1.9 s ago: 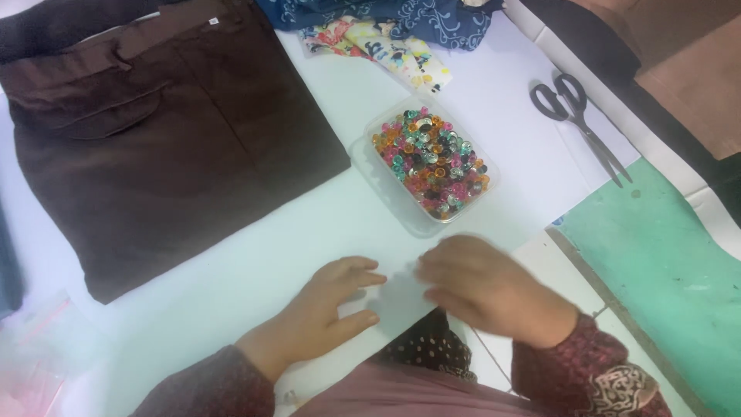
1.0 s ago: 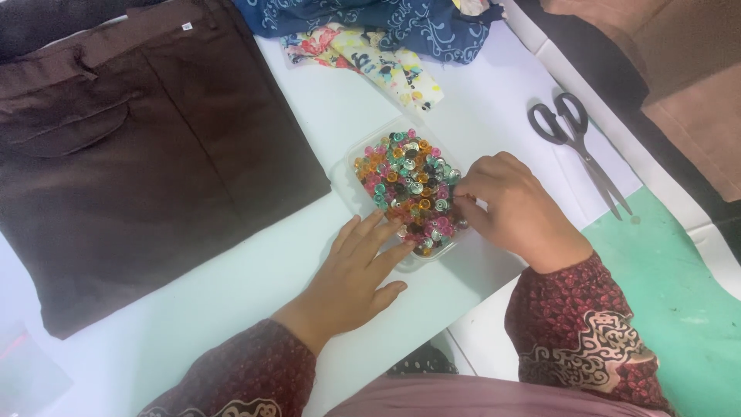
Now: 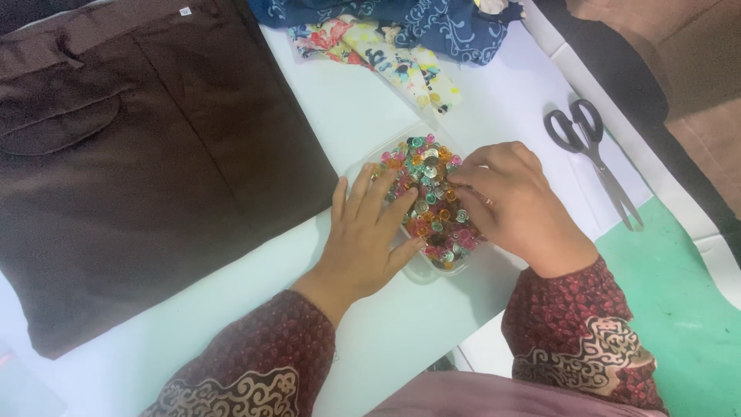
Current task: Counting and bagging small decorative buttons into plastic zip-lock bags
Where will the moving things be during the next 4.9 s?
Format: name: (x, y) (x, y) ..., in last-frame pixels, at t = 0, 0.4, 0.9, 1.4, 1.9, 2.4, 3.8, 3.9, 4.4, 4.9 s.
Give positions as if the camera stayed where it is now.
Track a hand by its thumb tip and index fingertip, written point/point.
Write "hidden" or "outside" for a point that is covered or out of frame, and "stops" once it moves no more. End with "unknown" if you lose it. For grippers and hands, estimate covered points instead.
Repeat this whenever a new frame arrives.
orange translucent button: hidden hidden hidden hidden hidden hidden (415, 244) (414, 245) (400, 278) hidden
left hand: (423, 240)/(412, 194) (428, 247)/(416, 202) (431, 263)/(433, 218) (442, 286)/(446, 232) (438, 275)/(440, 222) (440, 271)/(430, 218) (411, 243)/(413, 241) (412, 242)/(413, 241) (399, 273)/(401, 273) (165, 375)/(165, 377)
right hand: (456, 193)/(450, 179) (433, 194)/(428, 179) (491, 222)/(477, 212) (488, 242)/(480, 233) (478, 230)/(473, 219) (456, 222)/(452, 200) (438, 223)/(436, 213) (436, 221)/(435, 211) (408, 264)/(408, 259) (203, 353)/(213, 355)

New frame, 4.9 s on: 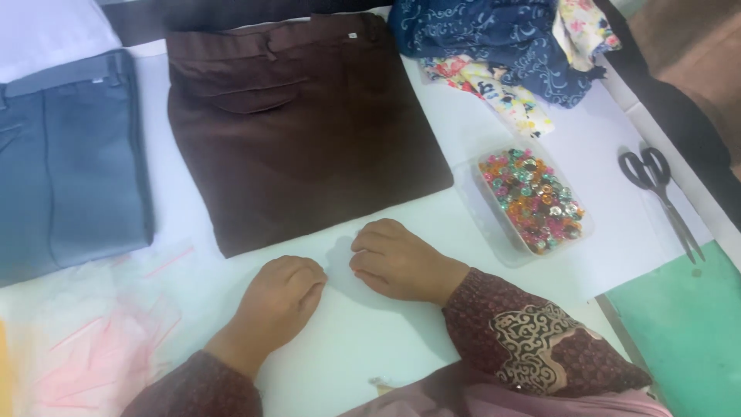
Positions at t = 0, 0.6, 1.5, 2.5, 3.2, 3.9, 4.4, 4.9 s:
orange translucent button: hidden hidden hidden hidden hidden (493, 255) (316, 274) (319, 275)
orange translucent button: hidden hidden hidden hidden hidden hidden (363, 266) (328, 262)
left hand: (319, 279)/(319, 280) (326, 278)/(325, 277) (348, 301)/(348, 288) (526, 202)/(518, 208) (517, 202)/(515, 202) (483, 258)/(486, 250) (308, 276)/(314, 271) (319, 275)/(317, 271)
right hand: (353, 266)/(360, 269) (333, 277)/(334, 271) (368, 298)/(359, 275) (572, 227)/(572, 216) (571, 227)/(567, 215) (571, 225)/(563, 217) (374, 265)/(373, 269) (336, 261)/(336, 263)

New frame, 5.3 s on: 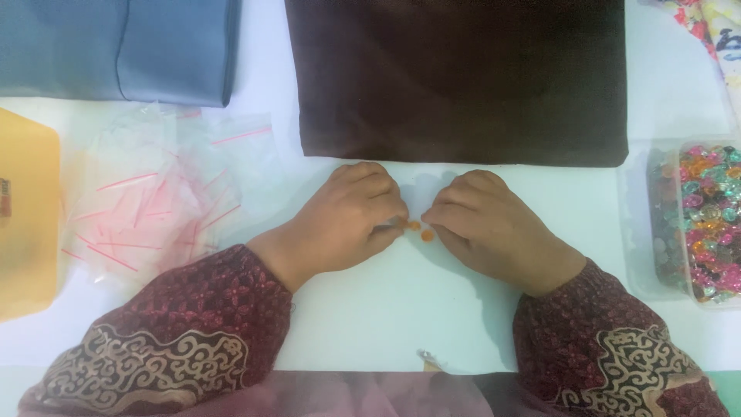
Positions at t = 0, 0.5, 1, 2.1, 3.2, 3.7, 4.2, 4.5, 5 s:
orange translucent button: hidden hidden hidden hidden (581, 200) (406, 204) (402, 211) (405, 214) (406, 216)
orange translucent button: hidden hidden hidden hidden (611, 218) (428, 196) (432, 209) stops
left hand: (401, 227)/(397, 221) (397, 234)/(399, 228) (401, 239)/(413, 226) (698, 158)/(686, 154) (561, 200)/(571, 198) (395, 203)/(401, 205) (390, 208)/(395, 207) (394, 215)/(398, 211) (395, 213)/(407, 204)
right hand: (434, 223)/(435, 226) (435, 254)/(432, 234) (428, 247)/(425, 223) (727, 174)/(734, 159) (608, 217)/(617, 214) (435, 204)/(432, 203) (444, 211)/(438, 211) stops

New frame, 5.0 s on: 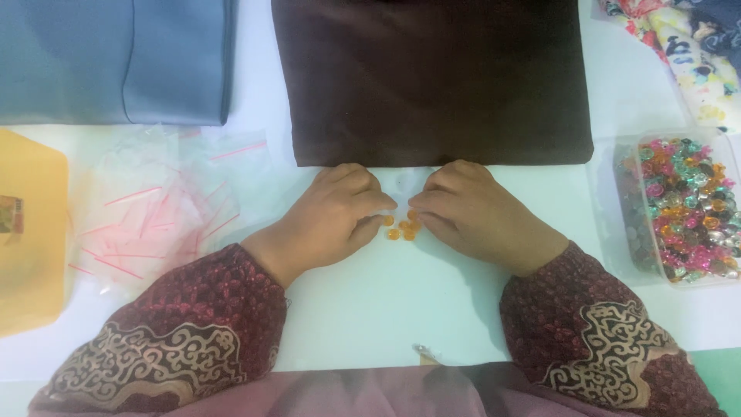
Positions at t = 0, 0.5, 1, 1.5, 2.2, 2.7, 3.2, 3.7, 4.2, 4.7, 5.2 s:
orange translucent button: hidden hidden hidden hidden hidden outside (682, 304) outside (704, 292) (443, 193) (411, 195)
left hand: (378, 217)/(388, 209) (384, 226)/(389, 219) (421, 256)/(428, 252) (645, 286)/(651, 277) (670, 236)/(659, 230) (679, 235)/(680, 227) (671, 227)/(665, 220) (671, 222)/(668, 223) (700, 281)/(705, 281) (384, 196)/(390, 192) (390, 200)/(393, 202)
right hand: (420, 217)/(415, 212) (415, 227)/(415, 219) (437, 254)/(446, 239) outside outside outside (670, 301)/(691, 296) outside (704, 292)/(719, 282) (447, 200)/(441, 196) (424, 205)/(418, 199)

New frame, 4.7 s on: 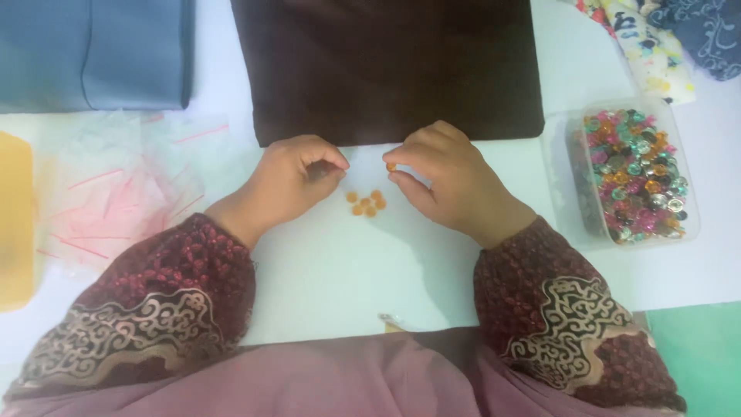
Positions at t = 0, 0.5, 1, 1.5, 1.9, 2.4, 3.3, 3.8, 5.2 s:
orange translucent button: (345, 171) (351, 178) (350, 178) (356, 189) (356, 187) hidden hidden hidden hidden
orange translucent button: (390, 167) (366, 173) (380, 178) (372, 186) (373, 186) hidden hidden hidden hidden
left hand: (337, 173)/(341, 169) (345, 178)/(348, 179) (341, 177)/(346, 179) (337, 180)/(350, 180) (335, 180)/(351, 181) (338, 186)/(350, 189) (338, 186)/(354, 190) (336, 167)/(353, 171) (352, 193)/(360, 183)
right hand: (394, 173)/(388, 170) (379, 183)/(374, 177) (392, 181)/(388, 178) (386, 185)/(382, 180) (392, 181)/(386, 177) (382, 184)/(371, 186) (391, 179)/(374, 181) (407, 183)/(395, 181) (373, 209)/(371, 193)

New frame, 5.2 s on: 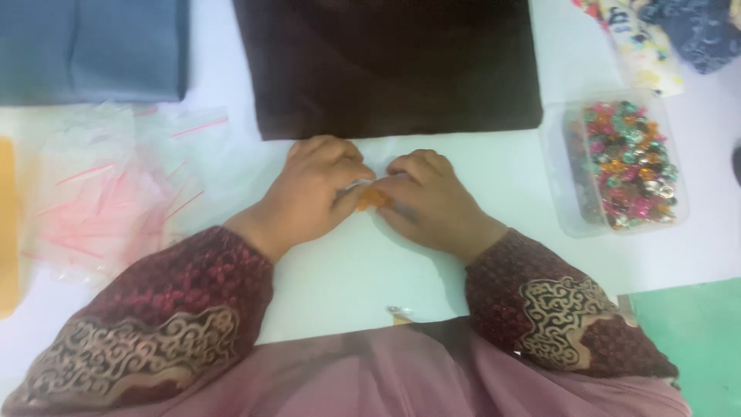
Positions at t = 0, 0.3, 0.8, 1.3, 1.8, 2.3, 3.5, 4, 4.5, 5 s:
orange translucent button: hidden hidden hidden hidden hidden (385, 159) (353, 185) (354, 191) (352, 188) hidden
orange translucent button: hidden hidden hidden hidden hidden (431, 160) (384, 176) (387, 183) (386, 182) hidden
left hand: (360, 190)/(368, 179) (414, 217)/(420, 205) (610, 175)/(619, 179) (620, 162)/(615, 166) (644, 163)/(642, 162) (379, 164)/(386, 162) (339, 184)/(352, 181) (341, 187)/(354, 188) (337, 183)/(364, 187) (337, 185)/(365, 192)
right hand: (381, 205)/(378, 189) (420, 228)/(424, 212) (694, 183)/(693, 170) (670, 178)/(664, 166) (676, 188)/(691, 173) (437, 163)/(432, 157) (405, 173)/(392, 169) (408, 178)/(399, 181) (394, 199)/(384, 183) (387, 215)/(380, 193)

